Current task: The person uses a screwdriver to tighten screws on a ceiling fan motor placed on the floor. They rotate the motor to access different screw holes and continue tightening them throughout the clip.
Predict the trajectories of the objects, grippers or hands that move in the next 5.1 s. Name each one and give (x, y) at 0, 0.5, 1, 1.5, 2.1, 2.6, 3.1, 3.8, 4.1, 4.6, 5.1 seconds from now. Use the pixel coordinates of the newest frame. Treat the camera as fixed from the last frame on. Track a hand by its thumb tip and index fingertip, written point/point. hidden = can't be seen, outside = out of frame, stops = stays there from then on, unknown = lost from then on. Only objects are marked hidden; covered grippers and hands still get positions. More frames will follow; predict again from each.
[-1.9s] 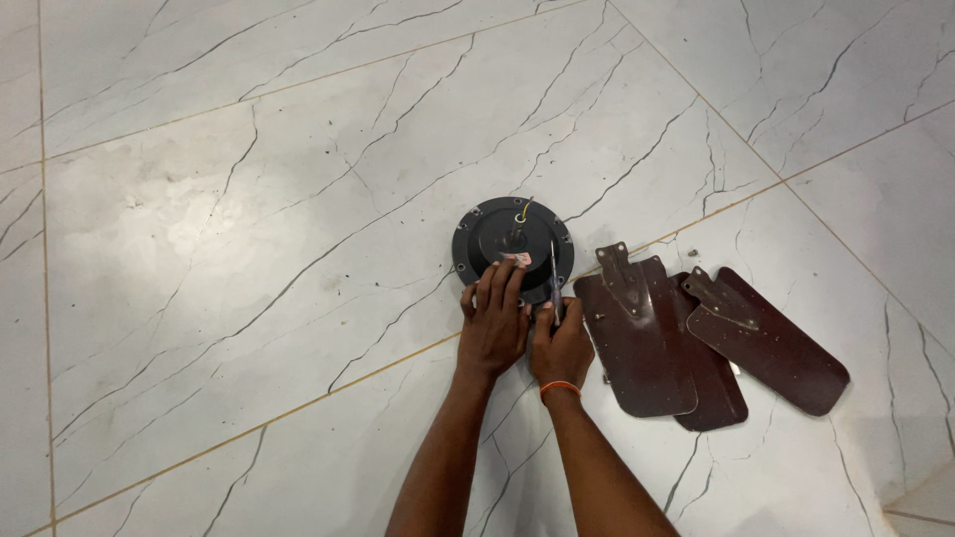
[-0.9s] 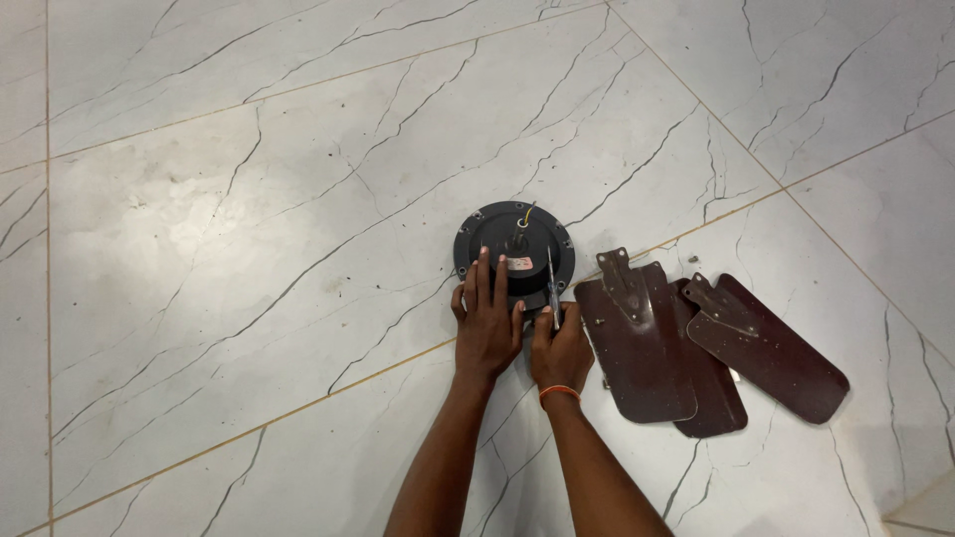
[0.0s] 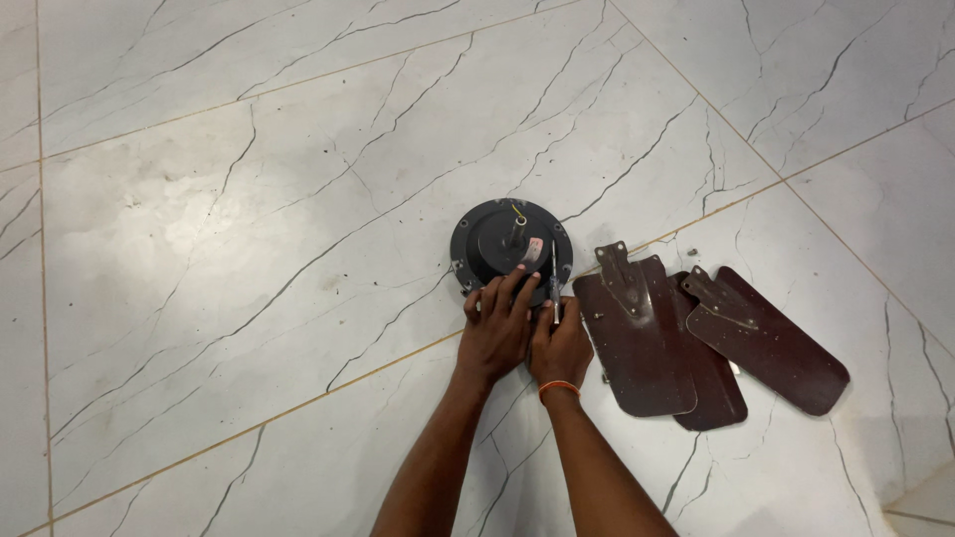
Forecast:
round black ceiling fan motor: (512, 249) (511, 251) (510, 254) (508, 257) (508, 261) stops
small screwdriver with clear handle: (555, 283) (555, 285) (560, 279) (561, 283) (558, 284) (558, 284) (551, 287) (534, 285) (533, 285) (531, 285) (540, 283)
left hand: (529, 312)/(531, 276) (537, 314)/(540, 280) (509, 298)/(479, 258) (528, 319)/(529, 287) (490, 291)/(452, 257) (531, 344)/(536, 307) (513, 320)/(496, 275) (508, 309)/(480, 267) (508, 310)/(484, 267) (505, 312)/(486, 267) (476, 298)/(461, 264)

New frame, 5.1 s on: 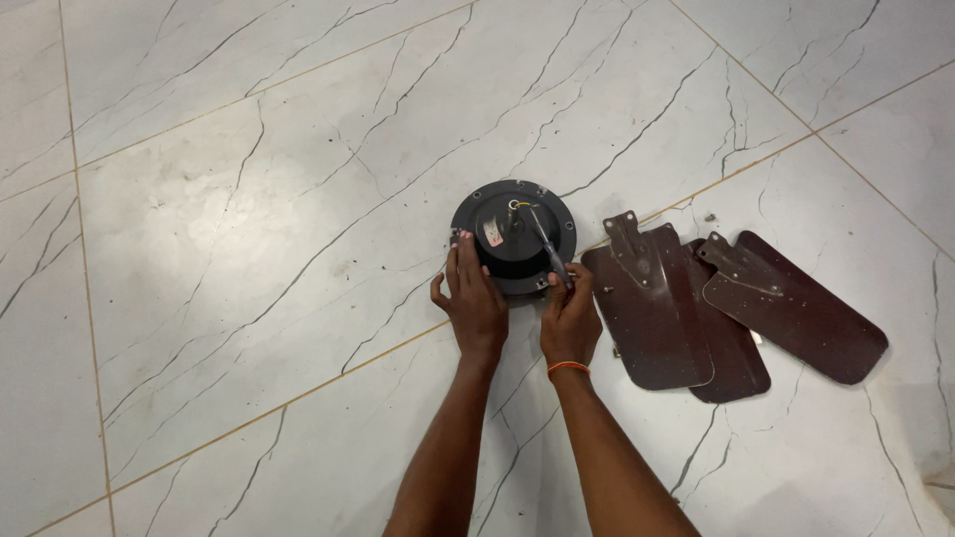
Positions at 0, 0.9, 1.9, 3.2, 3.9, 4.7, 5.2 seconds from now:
small screwdriver with clear handle: (551, 249) (540, 260) (545, 254) (540, 251) (540, 257) (555, 259) (653, 234)
left hand: (485, 269)/(467, 235) (497, 267)/(469, 231) (500, 267)/(469, 232) (505, 267)/(471, 232) (504, 269)/(472, 234) (501, 271)/(471, 234) (497, 275)/(470, 237)
right hand: (552, 275)/(565, 272) (552, 272)/(558, 277) (555, 271)/(567, 270) (549, 268)/(557, 272) (551, 272)/(555, 281) (557, 278)/(560, 267) (561, 249)/(568, 246)

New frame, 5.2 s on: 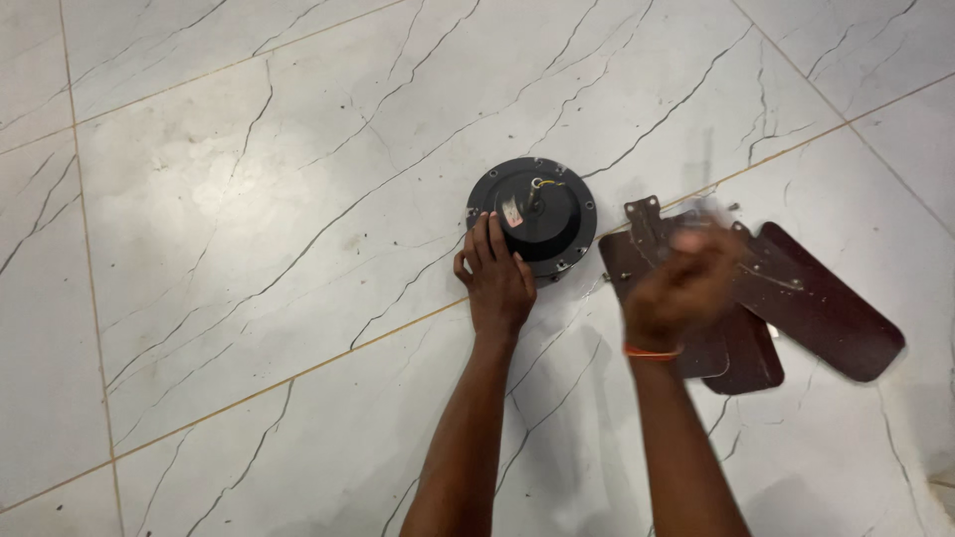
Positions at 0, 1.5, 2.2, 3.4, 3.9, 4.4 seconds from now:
small screwdriver with clear handle: (689, 222) hidden hidden (567, 235) (561, 254) (565, 261)
left hand: (516, 258)/(491, 217) (525, 256)/(497, 214) (524, 255)/(503, 212) (523, 256)/(505, 211) stops
right hand: (589, 234)/(595, 231) (634, 178)/(618, 227) (584, 208)/(579, 250) (580, 216)/(570, 217) (577, 217)/(570, 232) (582, 212)/(572, 227)

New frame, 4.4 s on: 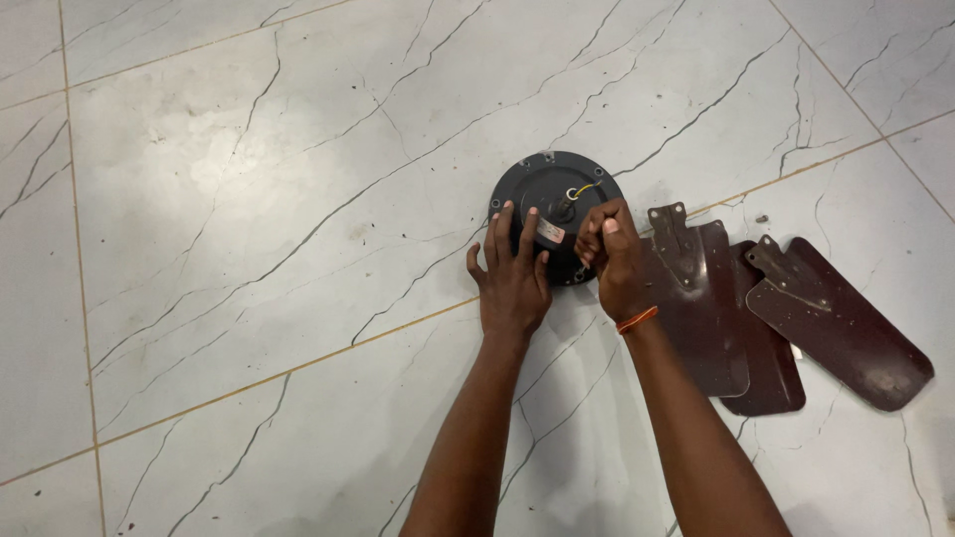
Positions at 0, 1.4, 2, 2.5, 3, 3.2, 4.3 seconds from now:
small screwdriver with clear handle: (586, 265) (593, 256) (592, 254) (596, 255) (599, 253) (597, 252) (618, 219)
left hand: (541, 254)/(531, 209) (544, 254)/(529, 210) (569, 285)/(530, 212) (576, 287)/(527, 211) (579, 287)/(531, 214) (579, 285)/(531, 213) (578, 279)/(529, 208)
right hand: (610, 216)/(596, 231) (623, 192)/(606, 209) (619, 187)/(603, 204) (621, 182)/(605, 201) (619, 175)/(605, 196) (622, 173)/(607, 196) (652, 181)/(633, 184)

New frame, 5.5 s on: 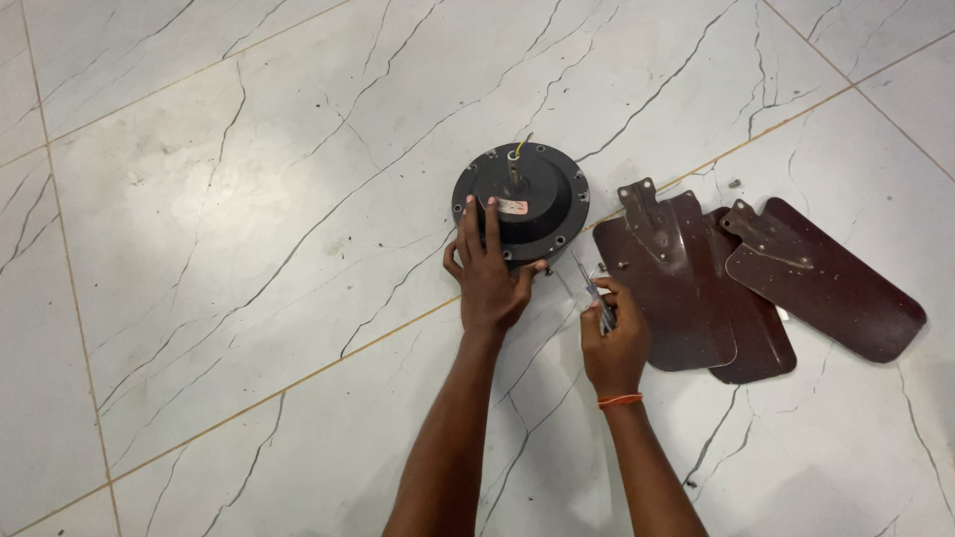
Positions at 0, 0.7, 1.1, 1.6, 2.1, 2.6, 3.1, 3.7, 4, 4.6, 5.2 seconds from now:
small screwdriver with clear handle: (594, 292) (579, 288) (579, 291) (577, 289) (577, 284) (581, 286) (578, 283) (552, 299) (575, 287) stops
left hand: (548, 260)/(489, 201) (548, 263)/(489, 201) (548, 261)/(487, 201) (549, 261)/(488, 201) (548, 260)/(491, 204) (538, 253)/(495, 206) (535, 254)/(500, 207) (539, 259)/(511, 209) (538, 256)/(509, 208) (540, 252)/(507, 204) (543, 255)/(501, 199)
right hand: (592, 304)/(594, 283) (572, 296)/(581, 285) (569, 292)/(580, 286) (569, 286)/(578, 292) (568, 283)/(579, 292) (569, 284)/(580, 292) (569, 284)/(580, 291) (543, 295)/(554, 298) (562, 286)/(575, 292) (572, 280)/(585, 290) (571, 283)/(582, 292)

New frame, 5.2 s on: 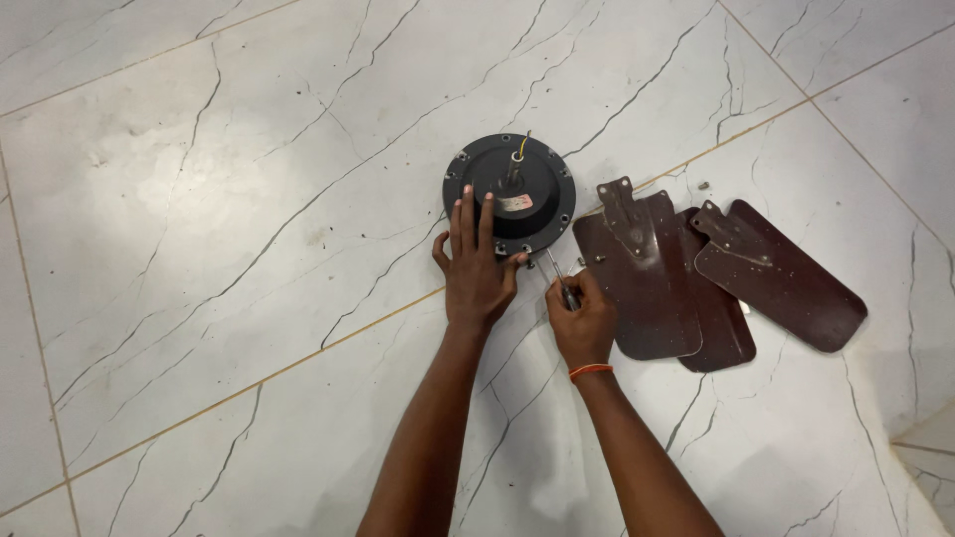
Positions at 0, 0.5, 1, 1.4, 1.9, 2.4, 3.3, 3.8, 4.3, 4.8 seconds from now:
small screwdriver with clear handle: (561, 280) (569, 268) (569, 261) (564, 253) (564, 257) (565, 260) (567, 257) stops
right hand: (552, 280)/(562, 288) (562, 270)/(576, 275) (562, 265)/(576, 268) (559, 261)/(579, 265) (562, 247)/(568, 241) (554, 261)/(572, 272) (556, 257)/(574, 269) (559, 256)/(574, 267) (560, 255)/(574, 267) (560, 256)/(578, 258)

